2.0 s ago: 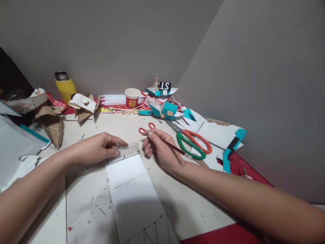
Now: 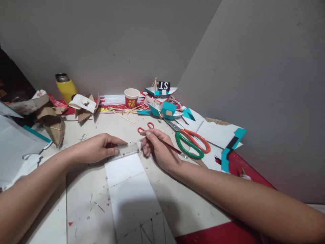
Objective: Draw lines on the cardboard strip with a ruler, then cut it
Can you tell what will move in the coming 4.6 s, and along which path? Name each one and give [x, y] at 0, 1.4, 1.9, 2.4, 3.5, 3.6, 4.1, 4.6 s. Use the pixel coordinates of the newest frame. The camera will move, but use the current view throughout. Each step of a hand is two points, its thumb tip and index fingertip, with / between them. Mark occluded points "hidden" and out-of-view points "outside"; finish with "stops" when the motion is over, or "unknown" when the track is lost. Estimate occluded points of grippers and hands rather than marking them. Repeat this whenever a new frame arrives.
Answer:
red pencil: [166, 144] [166, 144] [166, 144] [166, 144] [166, 144] [166, 144] [161, 136] [160, 158]
right hand: [144, 130]/[141, 135] [144, 131]/[141, 135] [143, 131]/[141, 135] [144, 131]/[141, 135] [144, 130]/[141, 135] [144, 130]/[141, 135] [143, 129]/[140, 129] [133, 157]/[135, 158]

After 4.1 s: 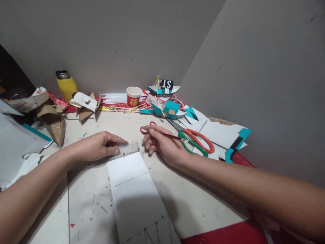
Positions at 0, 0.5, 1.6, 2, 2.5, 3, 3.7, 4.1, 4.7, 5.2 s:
clear plastic ruler: [104, 158] [104, 158] [104, 158] [104, 158] [104, 158] [104, 158] [78, 166] stops
red pencil: [165, 135] [164, 158] [161, 158] [162, 158] [162, 158] [163, 158] [166, 156] stops
left hand: [121, 152]/[130, 147] [121, 153]/[130, 146] [121, 152]/[129, 145] [120, 152]/[129, 147] [120, 153]/[130, 147] [120, 153]/[130, 148] [100, 158]/[109, 150] [100, 161]/[108, 152] stops
right hand: [146, 128]/[143, 128] [136, 157]/[138, 157] [137, 156]/[139, 161] [137, 156]/[138, 161] [137, 155]/[138, 159] [137, 156]/[139, 161] [140, 151]/[137, 155] [141, 150]/[135, 151] [136, 156]/[136, 153] [136, 156]/[136, 154]

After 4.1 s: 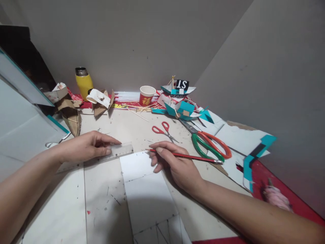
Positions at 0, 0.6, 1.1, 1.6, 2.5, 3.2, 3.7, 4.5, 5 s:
clear plastic ruler: [94, 158] [95, 160] [95, 160] [91, 161] [91, 162] stops
red pencil: [184, 156] [182, 157] [182, 157] [182, 157] [179, 155] [161, 159] [161, 159] stops
left hand: [115, 155]/[121, 148] [115, 156]/[121, 149] [115, 156]/[122, 149] [111, 158]/[119, 151] stops
right hand: [155, 147]/[149, 149] [150, 153]/[149, 151] [151, 153]/[149, 151] [151, 153]/[149, 152] [149, 153]/[147, 152] [134, 159]/[133, 161] [134, 160]/[131, 162] stops

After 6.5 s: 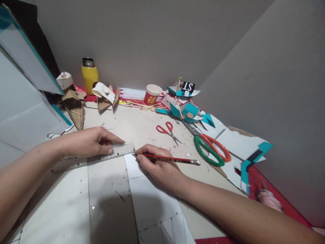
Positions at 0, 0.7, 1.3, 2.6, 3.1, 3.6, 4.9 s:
clear plastic ruler: [93, 157] [93, 157] [93, 157] [101, 152] [103, 156] [113, 164] [127, 173]
red pencil: [166, 159] [165, 158] [167, 157] hidden hidden hidden [242, 183]
left hand: [115, 154]/[126, 145] [115, 154]/[126, 145] [115, 154]/[126, 145] [122, 136]/[123, 128] [122, 136]/[124, 128] [135, 152]/[138, 145] [148, 166]/[152, 161]

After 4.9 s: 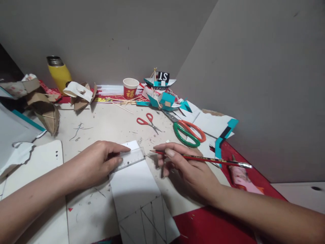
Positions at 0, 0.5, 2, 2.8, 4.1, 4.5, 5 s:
red pencil: [200, 159] [199, 158] [169, 167] [169, 169] [167, 167] stops
right hand: [163, 148]/[154, 150] [163, 148]/[154, 151] [136, 168]/[135, 171] stops

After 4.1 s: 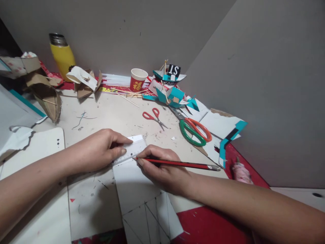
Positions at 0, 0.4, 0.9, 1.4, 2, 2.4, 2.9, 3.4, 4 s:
clear plastic ruler: [107, 163] [106, 164] [106, 164] [106, 164] [111, 161] stops
red pencil: [176, 163] [176, 164] [176, 163] [174, 148] [208, 142] [198, 145] [199, 144] [198, 144] [204, 154]
left hand: [127, 151]/[134, 145] [128, 152]/[135, 147] [128, 152]/[136, 150] [128, 152]/[135, 146] [131, 153]/[137, 148] [134, 149]/[138, 144] [134, 150]/[140, 145] [134, 150]/[139, 145] [131, 152]/[138, 146]
right hand: [141, 160]/[139, 164] [140, 161]/[139, 165] [141, 162]/[140, 166] [141, 153]/[142, 153] [174, 145]/[174, 145] [168, 147]/[170, 150] [168, 146]/[169, 149] [167, 146]/[169, 150] [157, 154]/[162, 154]

